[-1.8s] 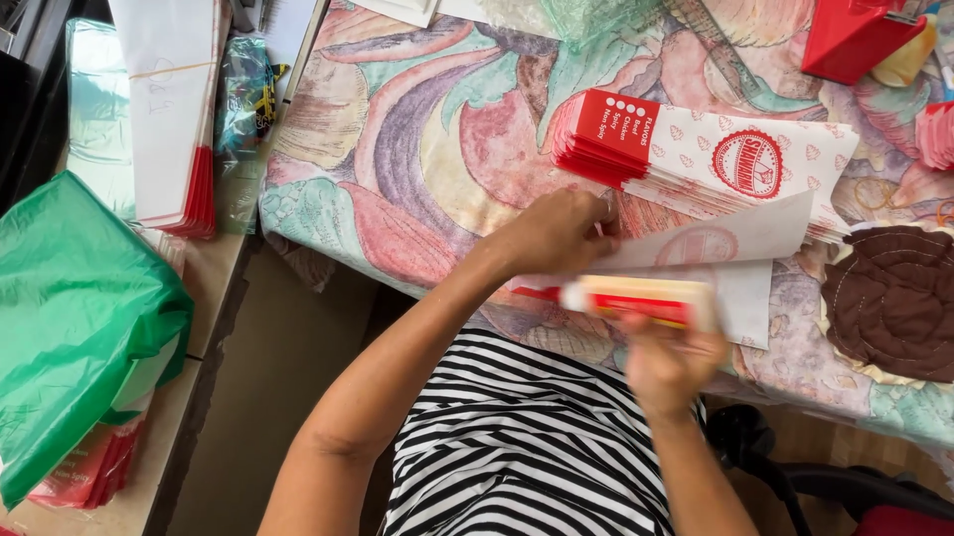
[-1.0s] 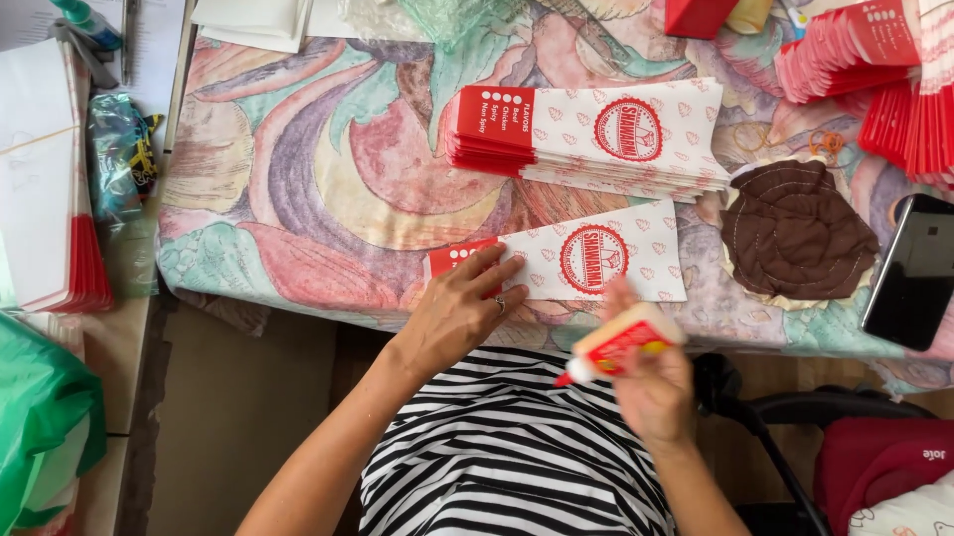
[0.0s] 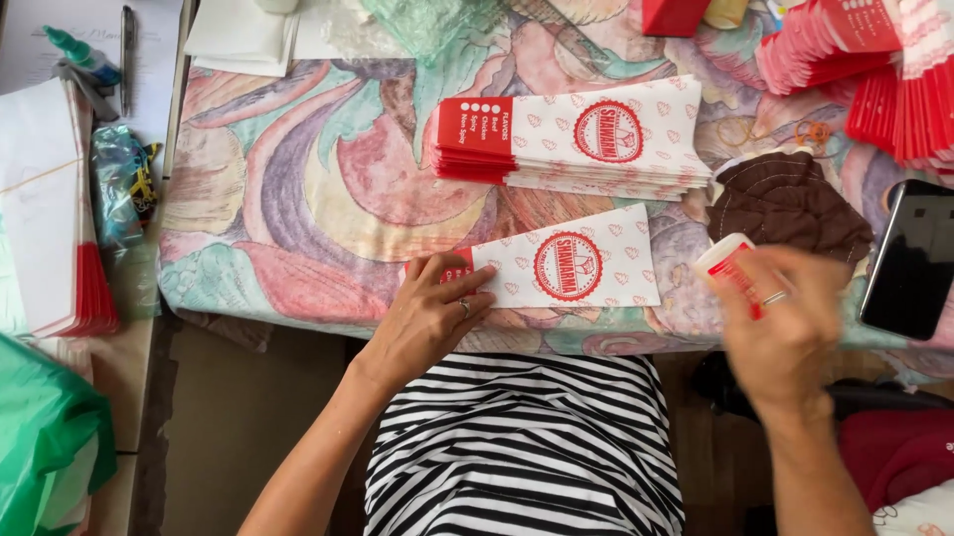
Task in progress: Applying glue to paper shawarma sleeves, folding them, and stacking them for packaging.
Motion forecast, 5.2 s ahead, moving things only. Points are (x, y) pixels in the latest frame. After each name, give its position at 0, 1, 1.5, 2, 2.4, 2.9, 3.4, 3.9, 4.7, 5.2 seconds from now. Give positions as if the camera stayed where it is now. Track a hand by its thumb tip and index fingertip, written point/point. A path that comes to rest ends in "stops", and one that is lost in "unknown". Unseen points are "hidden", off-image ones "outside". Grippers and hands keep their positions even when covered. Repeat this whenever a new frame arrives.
white glue bottle with red tip: (733, 271) (751, 283) (751, 283) (751, 283) (751, 283) (751, 283) (729, 268) (823, 288) (737, 292) (729, 294)
red and white paper shawarma sleeve: (540, 266) (537, 267) (537, 266) (533, 266) (539, 268) (343, 175) (309, 192) stops
red and white paper shawarma sleeve: (574, 130) (574, 130) (574, 130) (574, 130) (574, 130) (577, 138) (549, 263) (551, 254) stops
left hand: (493, 310)/(492, 298) (490, 315)/(494, 302) (517, 301)/(502, 293) (448, 307)/(400, 249) (530, 330)/(535, 277) (317, 199)/(289, 191) (499, 287)/(498, 265) (506, 282)/(491, 285) (492, 254)/(479, 260) (488, 251)/(476, 259)
right hand: (709, 279)/(727, 264) (600, 273)/(590, 253) (575, 300)/(578, 220) (575, 303)/(580, 217) (576, 309)/(598, 230) (607, 190)/(597, 167) (727, 280)/(736, 238) (800, 296)/(860, 277) (730, 293)/(783, 290) (726, 296)/(780, 294)

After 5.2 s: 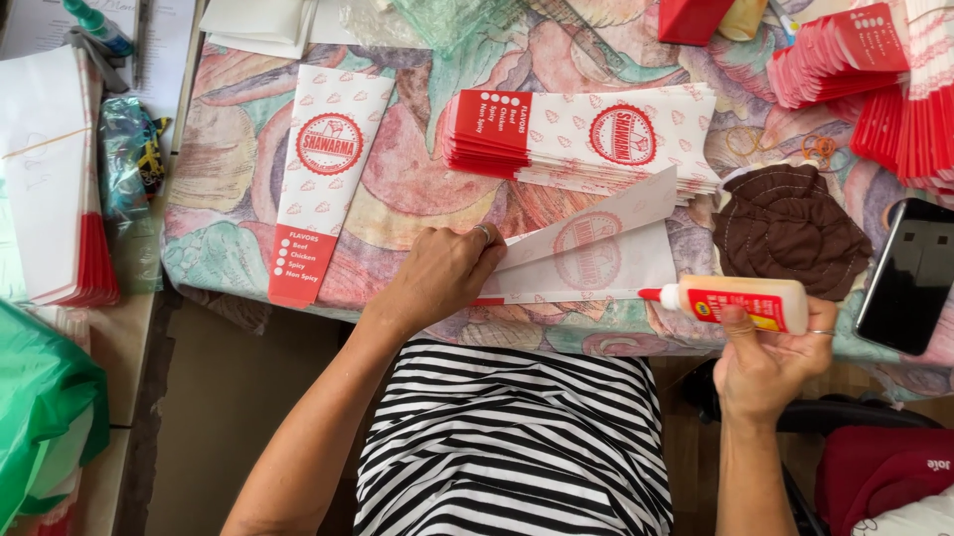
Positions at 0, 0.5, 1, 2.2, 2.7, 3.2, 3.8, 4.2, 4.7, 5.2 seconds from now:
white glue bottle with red tip: (735, 304) (548, 299) (668, 260) (749, 275) stops
red and white paper shawarma sleeve: (563, 255) (568, 243) (565, 257) (555, 267) (554, 266) (549, 269) (548, 267) (529, 271) (531, 270) (528, 277)
left hand: (500, 247)/(487, 255) (501, 238)/(492, 242) (512, 262)/(502, 261) (523, 303)/(514, 306) (479, 309)/(478, 310) (585, 281)/(574, 223) (556, 337)/(454, 243) (532, 350)/(533, 266) (521, 350)/(535, 267) (493, 328)/(526, 278)
right hand: (732, 305)/(785, 307) (550, 306)/(588, 293) (672, 259)/(715, 241) (607, 282)/(604, 266) (587, 296)/(586, 223) (591, 291)/(585, 222) (592, 300)/(587, 217) (549, 324)/(566, 234) (594, 345)/(636, 259) (632, 277)/(677, 224)

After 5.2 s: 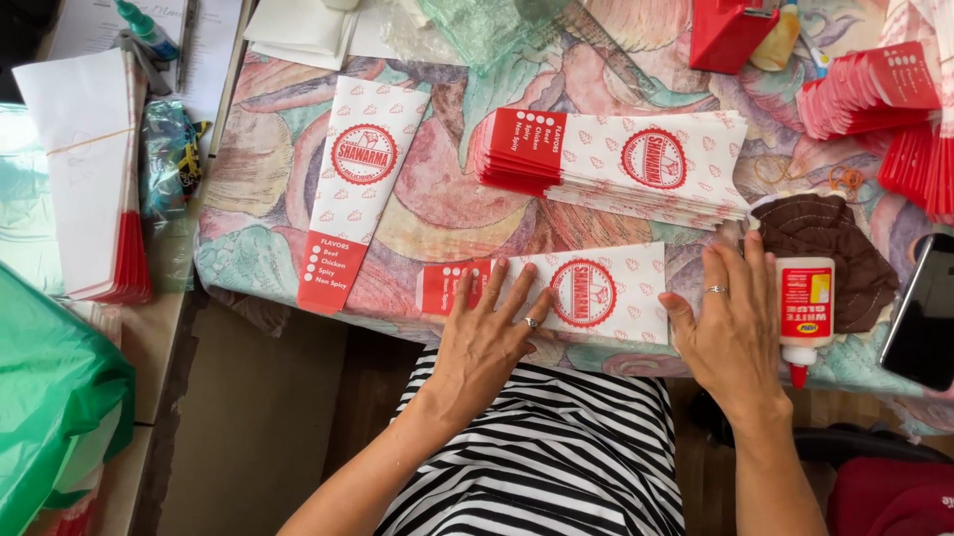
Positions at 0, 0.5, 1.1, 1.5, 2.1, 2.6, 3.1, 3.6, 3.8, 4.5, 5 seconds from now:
white glue bottle with red tip: (803, 308) (803, 308) (800, 299) (882, 322) (689, 331) (806, 340) (707, 330) (545, 314) (663, 305) (791, 304) (791, 304)
red and white paper shawarma sleeve: (550, 292) (371, 144) (378, 175) stops
red and white paper shawarma sleeve: (619, 152) (618, 164) (597, 290) (597, 278) (608, 278) (608, 279) (606, 276) (607, 267) (597, 271) (590, 285) (589, 284)
left hand: (514, 341)/(550, 292) (335, 175)/(322, 152) (540, 301)/(550, 286) (561, 300)/(537, 307) (547, 278)/(533, 282) (549, 271)/(526, 284) (547, 261)/(520, 277) (550, 262)/(530, 269) (554, 283)/(547, 285) (556, 311)/(560, 293) (556, 314)/(566, 294)
right hand: (658, 297)/(703, 246) (644, 206)/(645, 184) (768, 319)/(829, 288) (823, 330)/(917, 303) (674, 341)/(721, 329) (792, 343)/(840, 347) (697, 334)/(742, 331) (538, 326)/(571, 306) (658, 317)/(708, 293) (647, 311)/(645, 299) (615, 289)/(608, 265)

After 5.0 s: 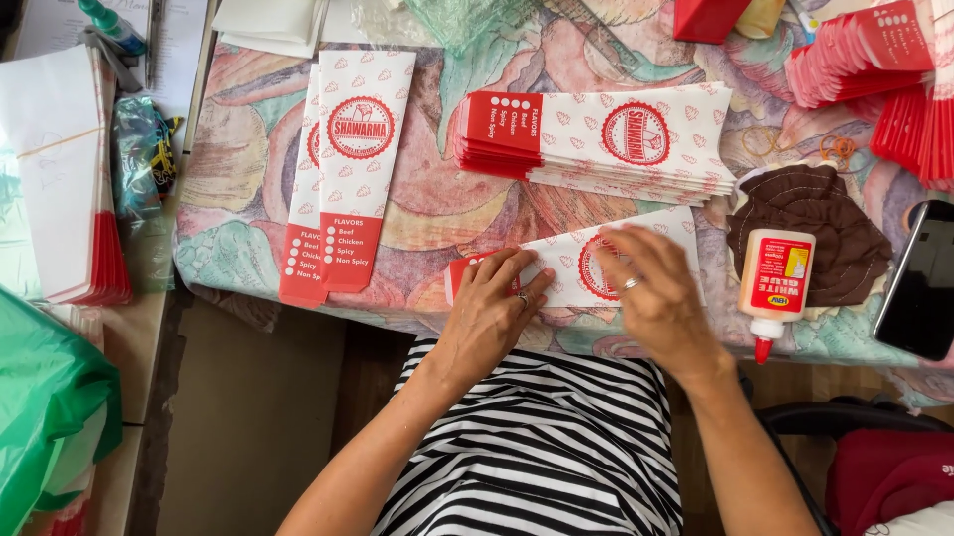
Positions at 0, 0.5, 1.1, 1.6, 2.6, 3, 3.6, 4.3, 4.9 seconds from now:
white glue bottle with red tip: (775, 281) (775, 281) (775, 281) (775, 281) (775, 281) (775, 281) (775, 281) (829, 303) (754, 299)
red and white paper shawarma sleeve: (575, 266) (577, 268) (575, 269) (577, 273) (582, 272) (421, 195) (349, 197) stops
red and white paper shawarma sleeve: (601, 128) (601, 128) (601, 128) (601, 128) (601, 128) (603, 129) (580, 254) (585, 254) (592, 252)
left hand: (543, 299)/(552, 278) (543, 298)/(552, 277) (537, 300)/(547, 275) (604, 293)/(596, 238) (549, 330)/(571, 278) (380, 218)/(351, 199) (532, 284)/(533, 251) (534, 267)/(522, 281) (532, 242)/(508, 255)
right hand: (603, 271)/(594, 246) (620, 280)/(622, 233) (608, 302)/(613, 221) (614, 304)/(620, 219) (656, 281)/(690, 208) (649, 174)/(654, 135) (694, 271)/(691, 251) (827, 312)/(900, 293) (747, 300)/(806, 292)

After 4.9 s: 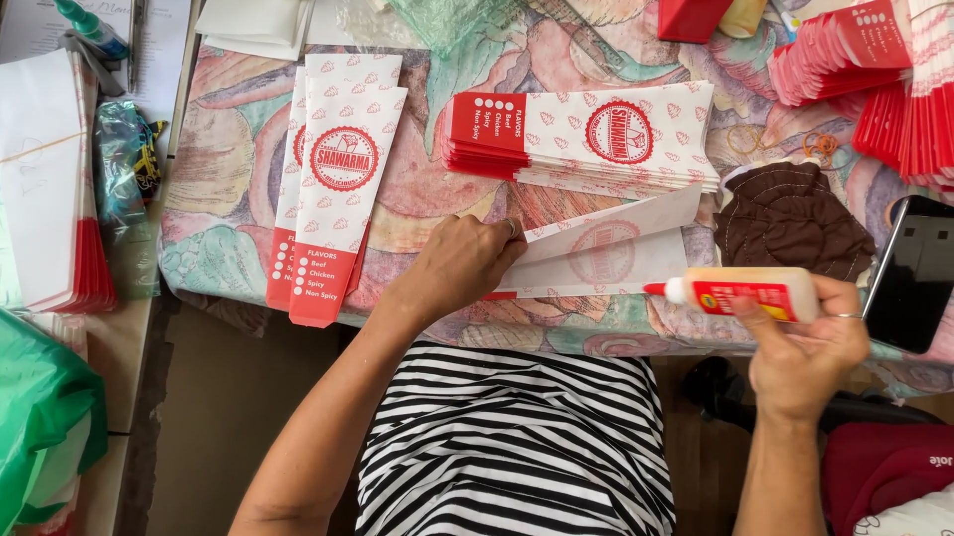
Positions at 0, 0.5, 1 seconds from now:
white glue bottle with red tip: (741, 293) (746, 296) (533, 293)
right hand: (735, 295)/(794, 286) (742, 298)/(803, 294) (537, 300)/(575, 276)

